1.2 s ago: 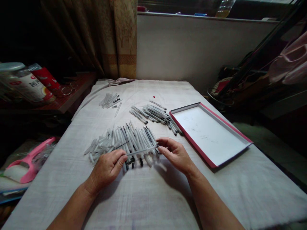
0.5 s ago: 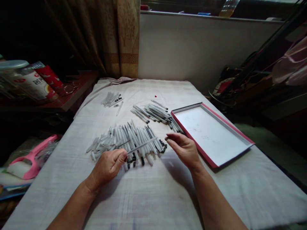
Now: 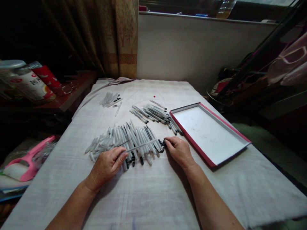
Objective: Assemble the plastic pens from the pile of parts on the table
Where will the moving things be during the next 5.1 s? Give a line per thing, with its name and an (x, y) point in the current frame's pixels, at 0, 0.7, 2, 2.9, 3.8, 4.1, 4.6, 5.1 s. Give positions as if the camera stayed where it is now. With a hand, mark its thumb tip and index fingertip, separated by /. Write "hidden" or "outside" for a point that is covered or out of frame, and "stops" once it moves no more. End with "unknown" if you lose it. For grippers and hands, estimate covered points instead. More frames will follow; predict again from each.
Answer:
grey plastic pen: (140, 146) (142, 148) (142, 152) (114, 141) hidden hidden hidden hidden
grey plastic pen: hidden hidden hidden hidden (163, 117) (161, 114) (140, 150) (142, 150)
left hand: (127, 154)/(127, 154) (128, 155)/(128, 154) (130, 156)/(131, 153) (118, 143)/(119, 135) (113, 143)/(115, 135) (113, 143)/(116, 135) (127, 156)/(127, 150) (128, 156)/(127, 153)
right hand: (166, 141)/(163, 141) (160, 142)/(158, 143) (156, 144)/(157, 159) (159, 141)/(155, 137) (169, 119)/(169, 116) (169, 120)/(167, 120) (156, 141)/(157, 154) (158, 146)/(155, 150)

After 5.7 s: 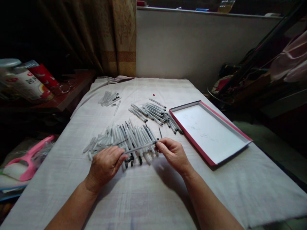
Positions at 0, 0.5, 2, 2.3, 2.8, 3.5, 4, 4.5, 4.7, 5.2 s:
grey plastic pen: (140, 148) (140, 149) (138, 146) (140, 146) (123, 140) (136, 147) (135, 157) (93, 141) hidden hidden
pile of grey pen barrels and parts: (123, 139) (123, 139) (123, 139) (123, 139) (123, 139) (123, 139) (123, 139) (123, 139) (123, 139) (119, 150)
thin ink refill: hidden hidden hidden (158, 138) (166, 128) (155, 142) (149, 153) (164, 133) hidden hidden
left hand: (126, 156)/(124, 155) (127, 156)/(124, 155) (126, 155)/(123, 161) (127, 156)/(125, 161) (116, 149)/(114, 148) (124, 156)/(124, 150) (131, 163)/(122, 162) (96, 137)/(94, 139) (97, 135)/(97, 134) (105, 137)/(105, 130)
right hand: (156, 142)/(155, 149) (156, 146)/(154, 144) (162, 138)/(159, 136) (160, 139)/(155, 138) (179, 128)/(178, 129) (155, 145)/(154, 150) (148, 149)/(156, 162) (166, 133)/(163, 133) (162, 136)/(159, 135) (138, 142)/(141, 131)

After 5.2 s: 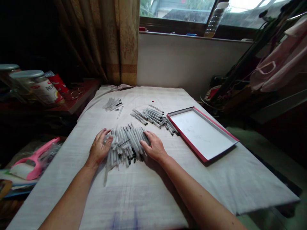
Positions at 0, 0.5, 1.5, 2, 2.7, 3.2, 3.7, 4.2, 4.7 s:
grey plastic pen: hidden hidden hidden hidden hidden hidden hidden (150, 121) (152, 128)
pile of grey pen barrels and parts: (126, 144) (115, 149) (115, 143) (119, 142) (121, 133) stops
clear pen barrel: (120, 112) (120, 112) (120, 112) (120, 112) (120, 112) (120, 107) stops
left hand: (111, 136)/(111, 131) (107, 132)/(107, 128) (121, 146)/(115, 131) (130, 161)/(129, 140) (118, 116)/(118, 119) (122, 110)/(120, 111) (124, 132)/(126, 128) (129, 145)/(133, 141) (130, 146)/(135, 142)
right hand: (140, 141)/(142, 133) (120, 138)/(126, 129) (125, 136)/(130, 128) (134, 163)/(135, 137) (152, 132)/(148, 132) (156, 129)/(151, 127) (148, 123)/(148, 123) (153, 123)/(154, 125) (161, 133)/(159, 135)

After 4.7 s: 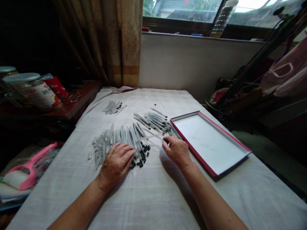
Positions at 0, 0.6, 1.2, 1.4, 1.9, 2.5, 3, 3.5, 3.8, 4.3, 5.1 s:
grey plastic pen: (154, 135) (142, 153) (144, 156) (145, 156) (144, 157) (144, 156) (143, 158) (141, 159) (141, 157) (139, 156) (131, 149)
left hand: (130, 156)/(136, 151) (131, 161)/(134, 151) (132, 164)/(132, 162) (132, 165)/(132, 163) (132, 165)/(132, 163) (132, 165)/(133, 162) (131, 164)/(132, 166) (132, 160)/(131, 174) (132, 164)/(130, 166) (129, 161)/(127, 171) (123, 157)/(122, 162)
right hand: (164, 141)/(162, 142) (156, 152)/(153, 156) (155, 152)/(154, 156) (155, 152)/(153, 151) (155, 151)/(154, 151) (155, 152)/(152, 150) (155, 153)/(153, 152) (155, 152)/(152, 150) (155, 152)/(152, 150) (153, 155)/(151, 155) (170, 137)/(170, 139)

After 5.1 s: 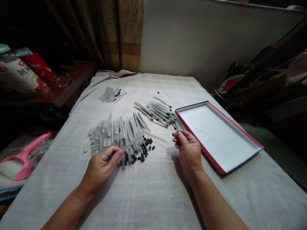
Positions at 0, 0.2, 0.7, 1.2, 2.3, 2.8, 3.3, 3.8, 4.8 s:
grey plastic pen: (130, 143) (130, 143) (141, 156) (113, 151) hidden hidden hidden hidden hidden
grey plastic pen: hidden hidden hidden hidden (161, 124) (134, 142) (140, 151) stops
thin ink refill: (173, 127) (152, 134) (150, 151) (163, 135) (158, 138) hidden hidden hidden hidden
left hand: (122, 152)/(121, 157) (120, 152)/(120, 154) (132, 162)/(134, 157) (114, 149)/(110, 160) (110, 145)/(113, 139) (121, 153)/(122, 142) (123, 158)/(124, 153) (124, 160)/(125, 158) (124, 160)/(125, 158)
right hand: (176, 132)/(175, 132) (161, 138)/(160, 138) (150, 148)/(148, 151) (170, 135)/(167, 136) (169, 124)/(168, 125) (154, 146)/(155, 153) (154, 148)/(156, 155) (155, 146)/(154, 152) (155, 150)/(154, 150)

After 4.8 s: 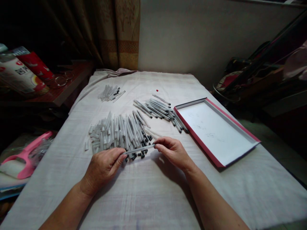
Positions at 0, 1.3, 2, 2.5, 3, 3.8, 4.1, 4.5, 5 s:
grey plastic pen: (140, 149) (137, 147) (131, 140) (137, 152) (113, 143) hidden hidden hidden hidden
grey plastic pen: hidden hidden hidden hidden hidden (145, 112) (143, 113) (137, 143) (138, 148)
thin ink refill: hidden hidden (152, 133) (151, 145) (150, 134) hidden hidden hidden hidden
left hand: (125, 156)/(125, 154) (122, 154)/(122, 153) (117, 152)/(117, 146) (125, 159)/(120, 163) (114, 146)/(114, 141) (110, 144)/(113, 137) (110, 145)/(113, 137) (118, 150)/(120, 140) (122, 154)/(121, 154)
right hand: (155, 145)/(153, 146) (157, 141)/(153, 142) (154, 141)/(152, 138) (152, 145)/(149, 148) (154, 140)/(150, 136) (151, 117)/(152, 118) (153, 117)/(153, 120) (154, 141)/(155, 143) (156, 143)/(157, 142)

